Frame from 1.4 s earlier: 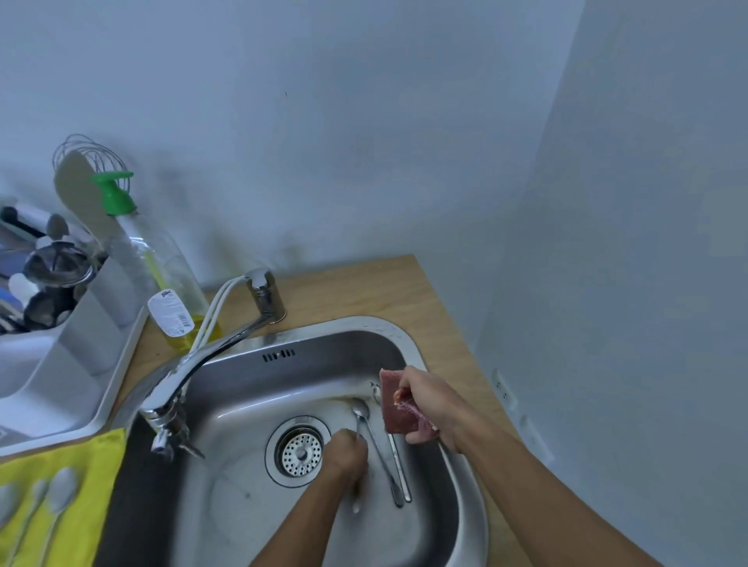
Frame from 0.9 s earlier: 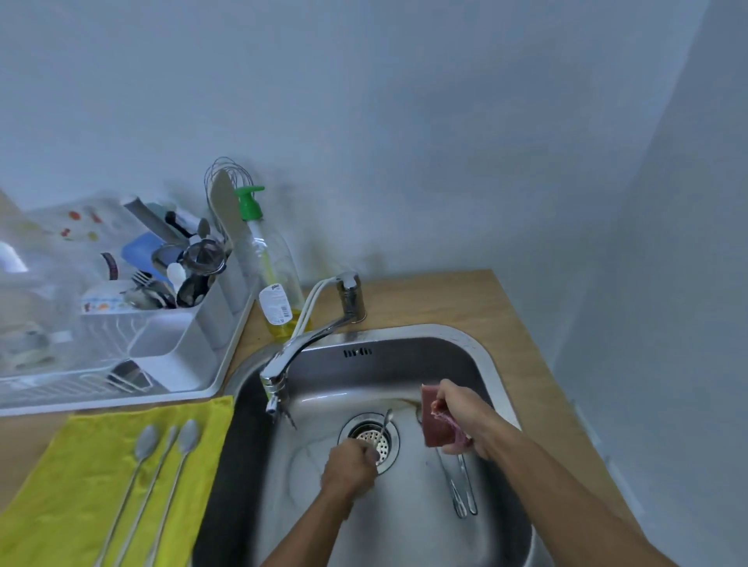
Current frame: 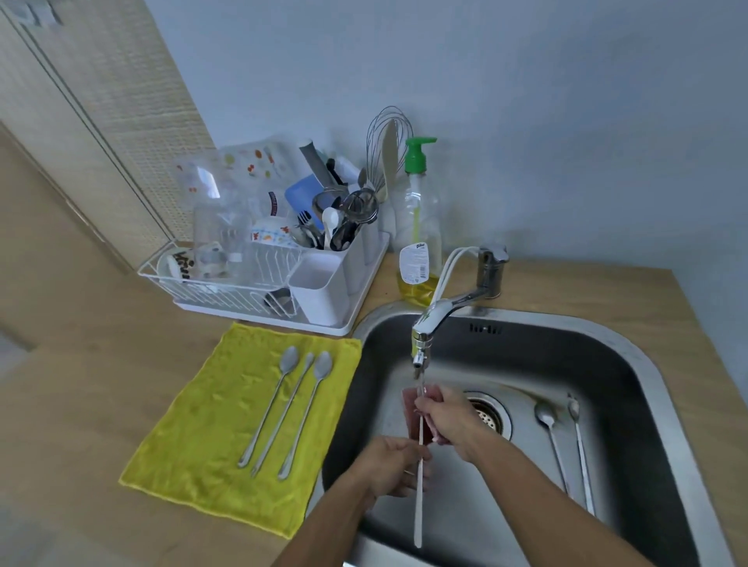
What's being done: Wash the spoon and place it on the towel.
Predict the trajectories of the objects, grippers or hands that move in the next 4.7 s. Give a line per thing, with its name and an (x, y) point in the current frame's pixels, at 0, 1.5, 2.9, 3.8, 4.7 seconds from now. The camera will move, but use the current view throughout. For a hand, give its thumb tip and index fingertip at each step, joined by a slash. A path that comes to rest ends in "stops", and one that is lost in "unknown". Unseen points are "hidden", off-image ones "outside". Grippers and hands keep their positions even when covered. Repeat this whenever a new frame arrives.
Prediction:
pink sponge cloth: (418, 415) (423, 424) (454, 465) (468, 438) (468, 428)
long spoon with small bowl: (420, 465) (425, 453) (421, 405) (429, 446) (395, 420)
left hand: (424, 452)/(431, 460) (406, 413)/(393, 429) (404, 338)/(411, 331) (422, 387)/(431, 382) (380, 366)/(383, 363)
right hand: (421, 400)/(414, 403) (419, 403)/(412, 410) (455, 446)/(439, 445) (473, 425)/(458, 422) (475, 419)/(459, 416)

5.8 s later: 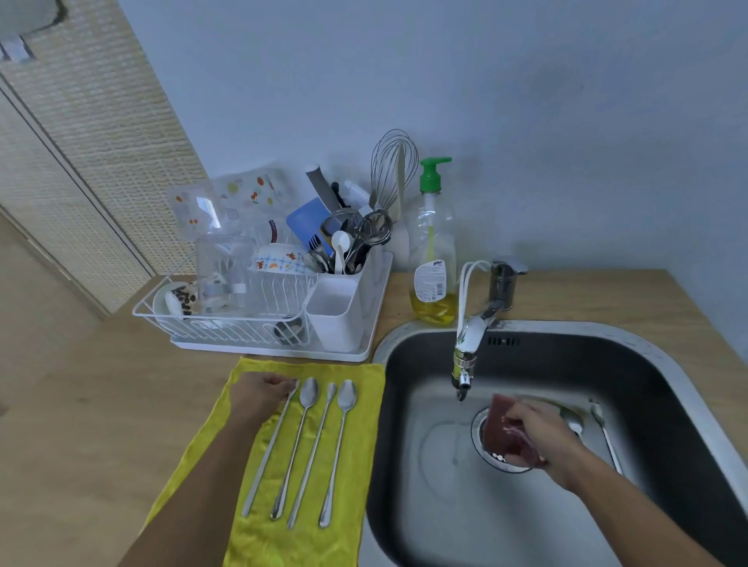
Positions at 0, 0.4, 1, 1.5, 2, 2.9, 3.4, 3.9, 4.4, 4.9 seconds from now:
pink sponge cloth: (504, 429) (533, 419) (664, 431) (693, 426) (650, 421) (480, 452) (465, 429) (477, 445) (483, 439) (465, 454)
long spoon with oval bowl: (575, 428) (575, 428) (575, 428) (598, 473) (573, 463) (479, 489) (474, 489) (452, 500) (454, 488) (466, 476)
left hand: (297, 383)/(294, 387) (371, 367)/(363, 390) (578, 458)/(559, 467) (595, 463)/(574, 461) (557, 454)/(569, 470) (474, 480)/(482, 488) (472, 476)/(479, 482) (455, 487)/(461, 496) (455, 479)/(462, 488) (465, 464)/(465, 481)
right hand: (510, 419)/(502, 413) (535, 409)/(529, 403) (663, 419)/(650, 418) (696, 416)/(681, 413) (653, 408)/(637, 400) (474, 432)/(473, 429) (446, 435)/(446, 437) (453, 416)/(462, 422) (461, 407)/(474, 424) (457, 426)/(452, 436)

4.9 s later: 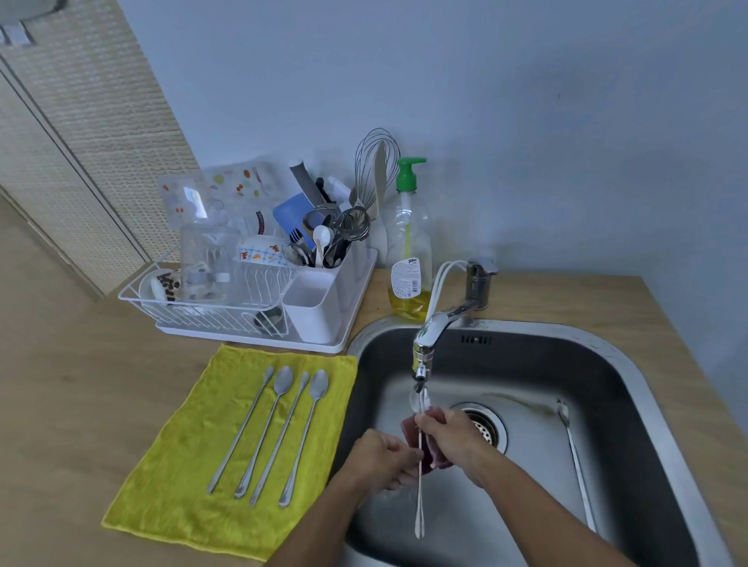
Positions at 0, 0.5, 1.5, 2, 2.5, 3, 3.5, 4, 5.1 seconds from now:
pink sponge cloth: (424, 444) (432, 458) (447, 492) (471, 458) (474, 437) (476, 415) (473, 407) (456, 401) (512, 405)
long spoon with oval bowl: (420, 463) (429, 469) (418, 403) (427, 446) (408, 426) (402, 428) (372, 404) (228, 402) (234, 421)
left hand: (424, 454)/(422, 469) (434, 398)/(424, 426) (403, 343)/(415, 356) (431, 404)/(434, 404) (388, 391)/(387, 387) (395, 389)/(387, 394) (347, 346)/(349, 342) (239, 342)/(243, 340) (408, 385)/(407, 401)
right hand: (419, 417)/(413, 426) (422, 425)/(417, 438) (441, 483)/(437, 479) (470, 446)/(457, 445) (471, 414)/(466, 419) (477, 390)/(471, 399) (477, 378)/(468, 388) (458, 379)/(453, 385) (518, 381)/(508, 384)

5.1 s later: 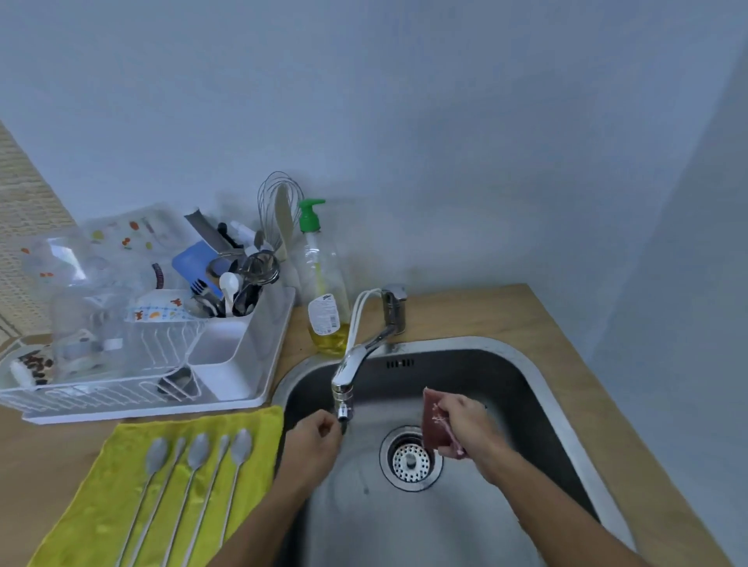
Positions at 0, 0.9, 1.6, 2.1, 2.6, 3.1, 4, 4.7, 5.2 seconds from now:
pink sponge cloth: (438, 423) (536, 437) (521, 427) (458, 427) (364, 461) (354, 457) (353, 461) (365, 479) (369, 477)
long spoon with small bowl: hidden (510, 462) (480, 459) (422, 476) (371, 510) (356, 512) (356, 506) (367, 507) (356, 462)
left hand: (339, 425)/(339, 443) (508, 466)/(495, 474) (474, 461)/(481, 469) (417, 480)/(422, 482) (375, 508)/(378, 510) (363, 508)/(368, 511) (361, 505)/(368, 509) (360, 438)/(363, 453) (350, 420)/(354, 424)
right hand: (440, 399)/(432, 403) (542, 418)/(527, 417) (528, 412)/(515, 412) (457, 411)/(447, 409) (365, 449)/(359, 451) (349, 432)/(348, 446) (350, 437)/(346, 447) (361, 467)/(358, 479) (358, 461)/(351, 469)

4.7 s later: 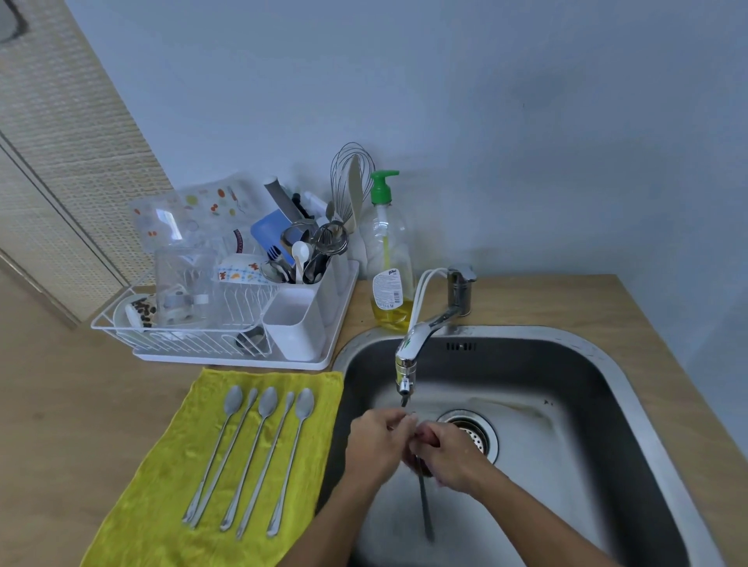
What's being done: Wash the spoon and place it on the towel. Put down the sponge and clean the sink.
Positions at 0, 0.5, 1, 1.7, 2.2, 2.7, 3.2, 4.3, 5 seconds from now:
pink sponge cloth: (417, 454) (422, 451) (424, 470) (464, 463) (469, 462) (469, 466) (465, 454) (425, 440) (452, 437)
long spoon with small bowl: (421, 479) (411, 440) (411, 424) (413, 468) (404, 455) (400, 456) (366, 434) (202, 457) (195, 427)
left hand: (416, 413)/(418, 428) (407, 395)/(411, 399) (389, 355)/(397, 351) (416, 410)/(423, 418) (380, 406)/(380, 406) (379, 404)/(381, 407) (338, 372)/(338, 368) (216, 393)/(209, 401) (356, 419)/(349, 438)
right hand: (414, 441)/(411, 452) (412, 435)/(404, 442) (426, 461)/(420, 462) (469, 447)/(451, 445) (477, 449)/(459, 445) (482, 456)/(466, 454) (464, 425)/(460, 434) (441, 431)/(434, 426) (468, 431)/(454, 423)

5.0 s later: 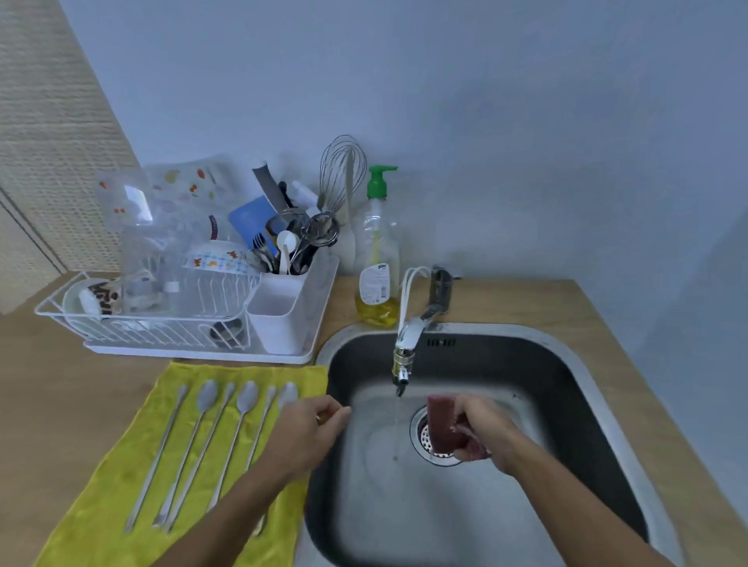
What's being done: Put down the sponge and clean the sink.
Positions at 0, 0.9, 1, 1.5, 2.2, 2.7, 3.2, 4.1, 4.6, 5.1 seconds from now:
pink sponge cloth: (445, 426) (514, 415) (521, 407) (546, 319) (534, 295) (527, 290) (539, 289) stops
chrome swivel faucet: (417, 325) (417, 325) (417, 325) (417, 325) (417, 325) (417, 325) (417, 325) (442, 328) (482, 330) (501, 321)
left hand: (349, 411)/(342, 429) (456, 414)/(459, 416) (455, 408)/(459, 410) (478, 325)/(483, 325) (484, 347)/(485, 314) (482, 343)/(480, 311) (514, 330)/(513, 304) (473, 345)/(460, 331) (556, 346)/(525, 341) (559, 343)/(525, 344)
right hand: (456, 420)/(442, 414) (499, 401)/(492, 402) (515, 398)/(506, 401) (543, 337)/(551, 334) (544, 353)/(522, 316) (537, 353)/(516, 313) (507, 303)/(497, 277) (456, 275)/(447, 277) (459, 271)/(454, 276) (495, 392)/(508, 368)

